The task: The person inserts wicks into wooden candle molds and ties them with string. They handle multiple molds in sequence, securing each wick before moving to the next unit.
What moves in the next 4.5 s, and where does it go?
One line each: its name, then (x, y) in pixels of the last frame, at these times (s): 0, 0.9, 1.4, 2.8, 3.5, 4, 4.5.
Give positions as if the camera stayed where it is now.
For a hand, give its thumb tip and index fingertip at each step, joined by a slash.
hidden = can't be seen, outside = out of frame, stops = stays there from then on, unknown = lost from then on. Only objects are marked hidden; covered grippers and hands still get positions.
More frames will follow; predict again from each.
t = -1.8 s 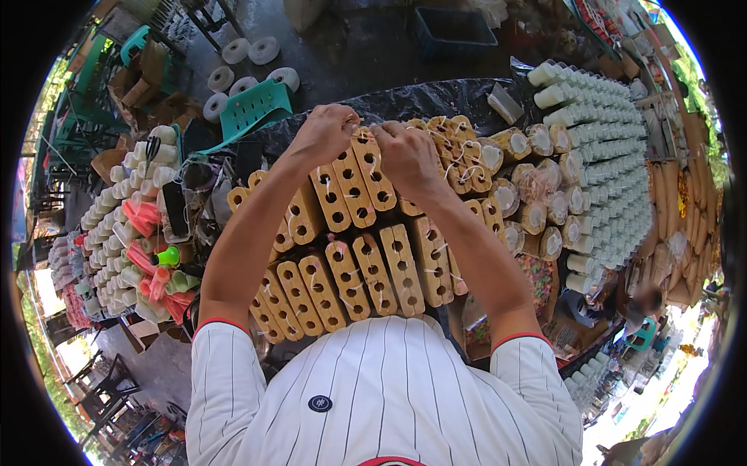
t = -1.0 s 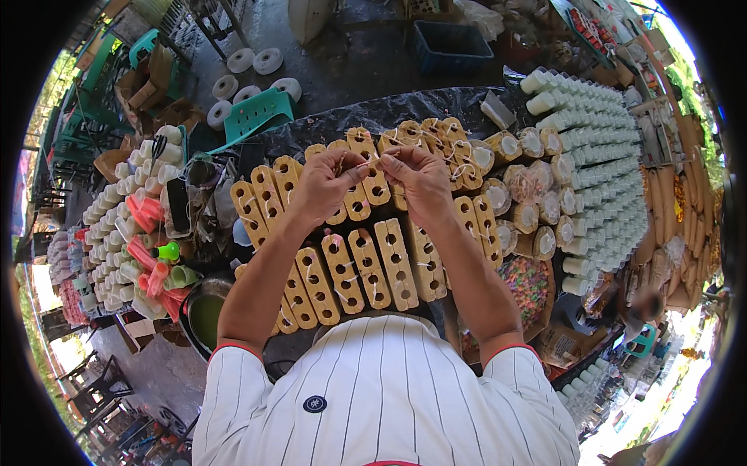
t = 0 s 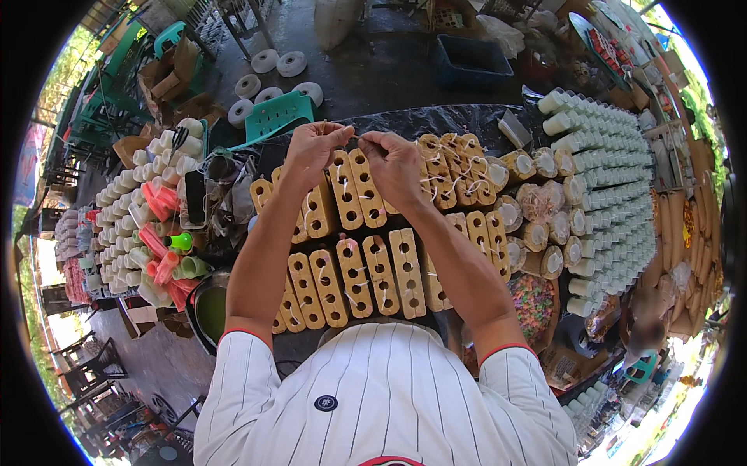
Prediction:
thin wooden wick stick: (356, 136) (343, 113) (375, 122) (382, 158) stops
left hand: (348, 128)/(347, 133) (332, 107)/(336, 109) (370, 122)/(369, 122) (376, 161)/(375, 157) (379, 160)/(378, 159) (381, 158)/(380, 161) (380, 192)/(375, 149)
right hand: (364, 142)/(365, 138) (353, 122)/(354, 119) (380, 125)/(381, 126) (394, 168)/(392, 163) (401, 177)/(396, 173) (395, 180)/(392, 176) (386, 179)/(382, 171)

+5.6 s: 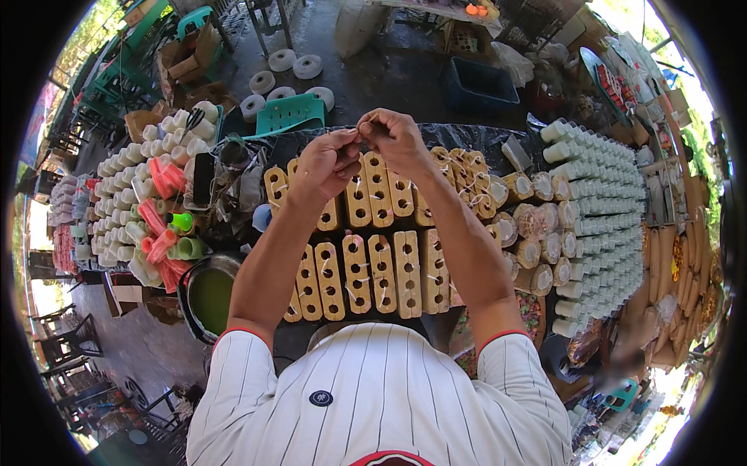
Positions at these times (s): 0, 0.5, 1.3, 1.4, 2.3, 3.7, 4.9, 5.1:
thin wooden wick stick: (357, 128) (357, 104) (404, 235) (404, 236) (419, 213) (410, 204) (400, 180) (400, 179)
left hand: (350, 130)/(353, 137) (353, 116)/(356, 121) (397, 231)/(397, 232) (397, 232)/(396, 234) (377, 182)/(392, 184) (383, 186)/(391, 186) (391, 181)/(388, 179) (395, 183)/(391, 180)
right hand: (360, 126)/(358, 131) (374, 113)/(375, 104) (406, 242)/(402, 241) (406, 243)/(402, 242) (421, 216)/(416, 221) (412, 211)/(407, 217) (407, 193)/(404, 184) (406, 191)/(401, 186)

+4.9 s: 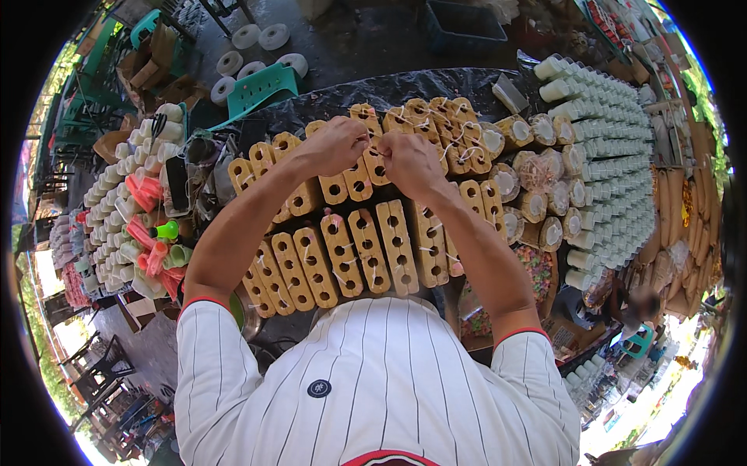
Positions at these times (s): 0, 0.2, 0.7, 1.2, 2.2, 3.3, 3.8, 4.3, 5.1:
thin wooden wick stick: hidden hidden hidden (366, 166) (385, 194) (407, 193) (394, 185) (378, 170) (378, 170)
left hand: (365, 146)/(362, 143) (369, 146)/(366, 143) (370, 143)/(368, 140) (373, 178)/(373, 122) (368, 198)/(370, 199) (364, 172)/(382, 162) (358, 171)/(354, 168) (359, 167)/(357, 166) (371, 165)/(369, 162)
right hand: (386, 156)/(381, 146) (384, 154)/(378, 148) (390, 165)/(382, 157) (377, 169)/(373, 159) (398, 187)/(396, 183) (413, 196)/(414, 201) (406, 192)/(407, 190) (395, 182)/(394, 181) (394, 186)/(390, 179)

